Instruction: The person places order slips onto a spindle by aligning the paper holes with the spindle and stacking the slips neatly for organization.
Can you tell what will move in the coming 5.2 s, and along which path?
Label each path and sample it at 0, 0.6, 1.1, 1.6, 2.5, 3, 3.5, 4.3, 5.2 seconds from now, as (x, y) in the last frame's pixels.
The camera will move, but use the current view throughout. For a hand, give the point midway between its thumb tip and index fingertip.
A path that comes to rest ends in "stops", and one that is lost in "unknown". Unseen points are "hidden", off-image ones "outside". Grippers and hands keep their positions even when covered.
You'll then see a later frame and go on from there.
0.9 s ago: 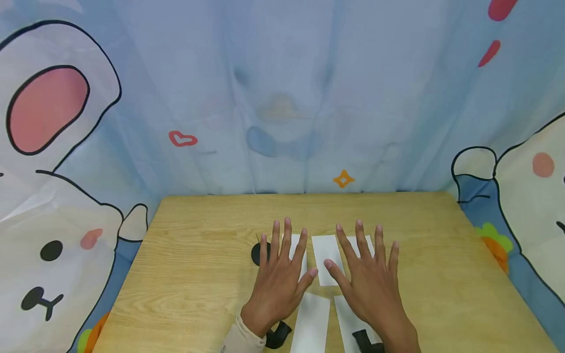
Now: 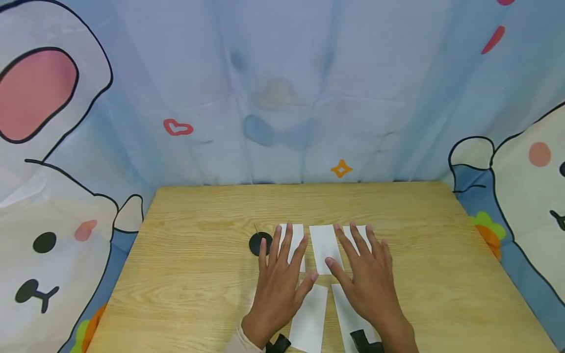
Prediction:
left hand: (327, 251) (319, 268) (315, 283) (312, 294) (311, 304) (311, 308) stops
right hand: (345, 241) (333, 252) (327, 263) (324, 271) (325, 281) (325, 283) (325, 287) (325, 287) (331, 286)

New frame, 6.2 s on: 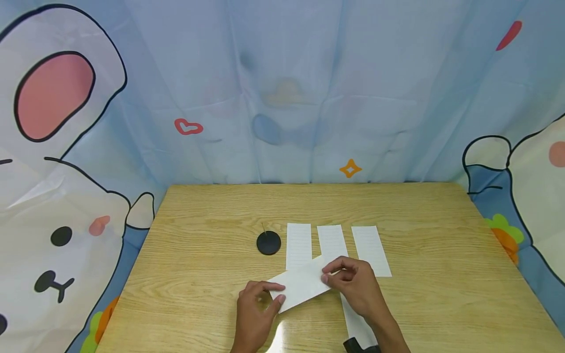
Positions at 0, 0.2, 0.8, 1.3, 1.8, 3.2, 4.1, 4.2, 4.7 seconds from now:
white lined paper slip: (299, 284) (297, 282) (283, 272) (273, 262) (262, 251) (243, 230) stops
left hand: (301, 289) (295, 283) (279, 271) (268, 260) (258, 249) (241, 228) stops
right hand: (336, 272) (334, 275) (321, 266) (310, 253) (301, 243) (282, 220) stops

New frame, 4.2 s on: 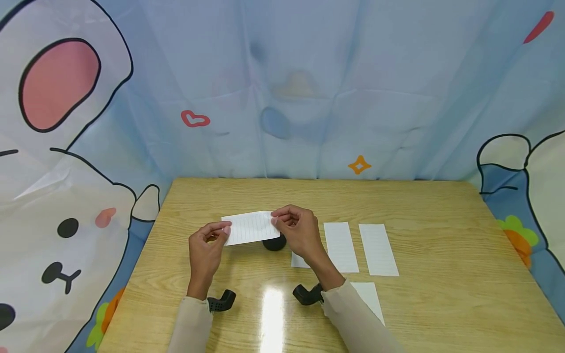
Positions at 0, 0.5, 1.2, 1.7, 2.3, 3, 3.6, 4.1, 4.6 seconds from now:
white lined paper slip: (251, 227) (251, 228) (253, 232) (255, 234) (258, 238) stops
left hand: (248, 224) (249, 225) (251, 227) (254, 229) (257, 233) (258, 236) (259, 238) (268, 240) (283, 242)
right hand: (288, 216) (288, 218) (290, 223) (291, 225) (294, 230) (294, 234) (294, 234) (296, 233) (304, 227)

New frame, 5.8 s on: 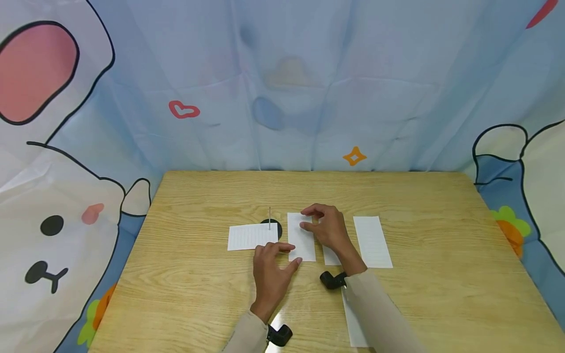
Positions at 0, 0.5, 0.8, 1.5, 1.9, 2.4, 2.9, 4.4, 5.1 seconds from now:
left hand: (313, 250) (313, 250) (312, 250) (310, 250) (310, 251) (309, 252) (308, 253) (306, 251) (301, 245)
right hand: (316, 217) (316, 218) (316, 217) (316, 216) (315, 217) (317, 219) (323, 222) (334, 221) (330, 223)

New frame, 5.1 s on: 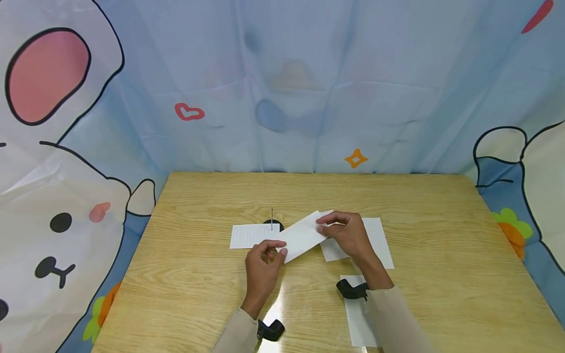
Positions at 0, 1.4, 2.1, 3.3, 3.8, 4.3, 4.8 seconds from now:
white lined paper slip: (302, 236) (290, 234) (282, 230) (268, 219) (262, 215) (258, 214) (256, 214)
left hand: (302, 245) (286, 235) (280, 230) (264, 221) (258, 216) (255, 214) (253, 212)
right hand: (331, 224) (324, 228) (319, 223) (306, 213) (299, 209) (296, 208) (295, 205)

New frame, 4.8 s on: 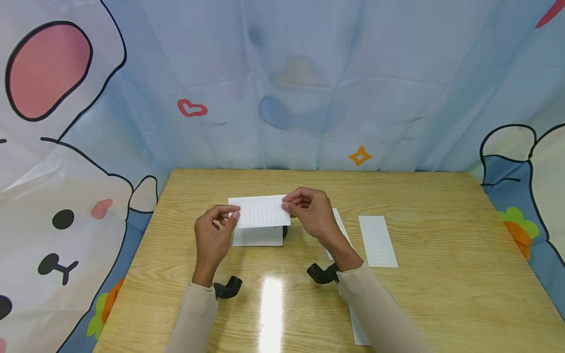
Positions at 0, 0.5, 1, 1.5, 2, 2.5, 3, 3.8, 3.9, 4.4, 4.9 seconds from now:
white lined paper slip: (260, 212) (256, 211) (256, 212) (256, 212) (257, 213) (258, 213) (258, 219) (258, 225) (258, 226) (258, 229) (258, 231)
left hand: (256, 210) (254, 208) (254, 209) (254, 209) (254, 210) (256, 210) (256, 214) (257, 220) (257, 221) (257, 225) (257, 226)
right hand: (298, 203) (295, 203) (295, 204) (294, 205) (294, 205) (295, 206) (295, 213) (294, 218) (294, 219) (294, 223) (293, 225)

